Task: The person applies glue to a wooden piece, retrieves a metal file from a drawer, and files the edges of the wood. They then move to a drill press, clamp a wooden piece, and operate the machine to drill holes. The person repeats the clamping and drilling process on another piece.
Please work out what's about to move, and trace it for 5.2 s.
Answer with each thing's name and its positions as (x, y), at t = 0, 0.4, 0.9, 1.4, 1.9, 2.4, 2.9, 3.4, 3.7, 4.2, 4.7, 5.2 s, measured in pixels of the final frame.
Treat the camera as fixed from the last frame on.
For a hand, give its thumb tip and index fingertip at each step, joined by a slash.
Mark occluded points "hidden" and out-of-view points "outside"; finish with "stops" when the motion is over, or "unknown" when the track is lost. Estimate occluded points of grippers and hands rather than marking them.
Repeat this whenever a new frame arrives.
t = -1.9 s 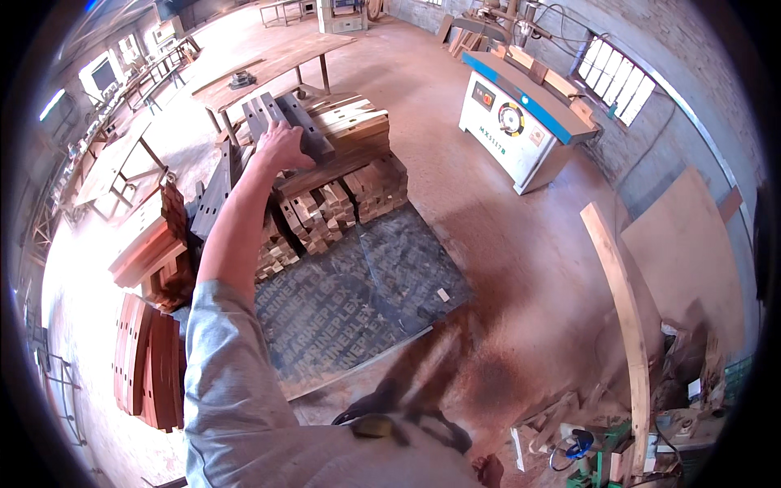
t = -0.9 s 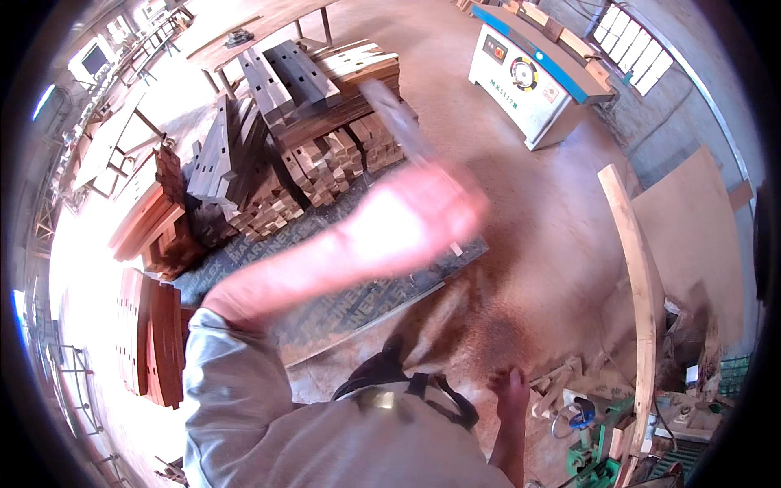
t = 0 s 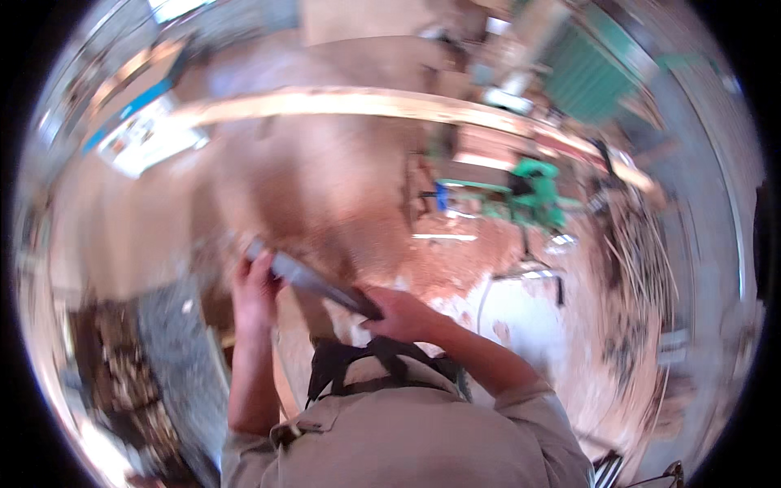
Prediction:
dark wooden slat: (314, 281) (379, 226) (415, 126) (424, 127) (397, 134) (381, 159) (388, 152) (391, 139) (417, 125) (438, 125) (448, 134) (456, 135)
metal air blow gun: hidden (593, 200) (593, 200) (593, 200) (582, 209) (616, 204) (593, 167) (605, 194) (586, 206) (587, 211) (594, 200) (594, 200)
left hand: (262, 254)/(264, 247) (283, 185)/(296, 181) (340, 115)/(352, 113) (358, 111)/(369, 112) (332, 134)/(346, 128) (311, 174)/(325, 169) (318, 161)/(331, 154) (337, 133)/(336, 128) (364, 107)/(368, 104) (381, 103)/(390, 103) (402, 121)/(400, 123) (414, 122)/(408, 127)
right hand: (367, 327)/(360, 284) (462, 265)/(457, 254) (515, 245)/(508, 243) (584, 239)/(578, 239) (590, 214)/(587, 210) (615, 200)/(611, 199) (592, 166)/(588, 172) (607, 195)/(604, 194) (597, 210)/(593, 205) (600, 211)/(596, 203) (615, 210)/(613, 202) (578, 222)/(573, 221)

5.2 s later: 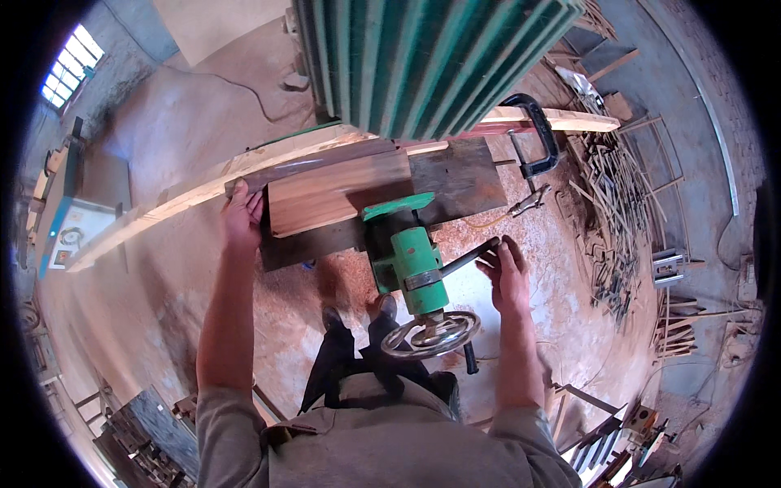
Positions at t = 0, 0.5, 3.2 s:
black clamp lever: (469, 256) hidden (361, 278)
right hand: (504, 245)/(500, 237) (312, 272)/(330, 274) unknown

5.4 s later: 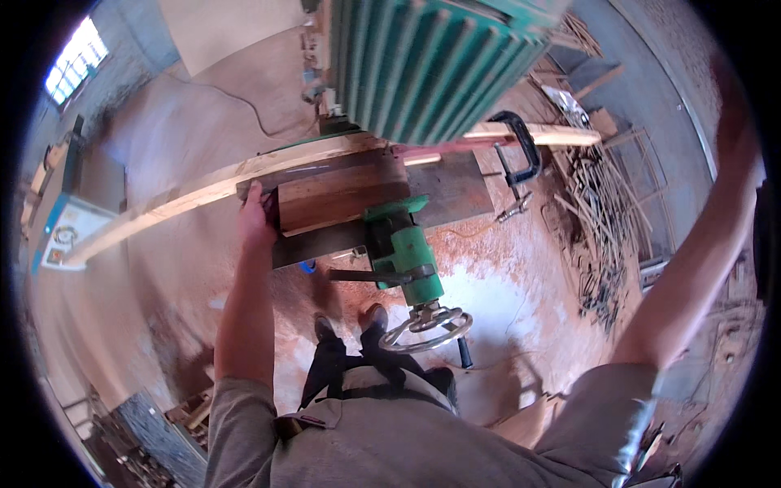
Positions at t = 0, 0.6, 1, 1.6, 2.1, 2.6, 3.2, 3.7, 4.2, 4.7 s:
dark wooden slat: (317, 167) (317, 172) (318, 172) (163, 216) (232, 264) (264, 202) (279, 179) (315, 170) (315, 171) (323, 173)
black clamp lever: (364, 276) (462, 257) (460, 253) (460, 253) (460, 253) (460, 253) (460, 253) (460, 253) (461, 257) hidden
left hand: (256, 183)/(265, 184) (257, 187)/(265, 188) (252, 185)/(261, 183) (105, 233)/(107, 225) (178, 286)/(158, 259) (181, 238)/(191, 231) (208, 194)/(209, 190) (241, 186)/(245, 185) (245, 184)/(251, 187) (251, 190)/(259, 189)

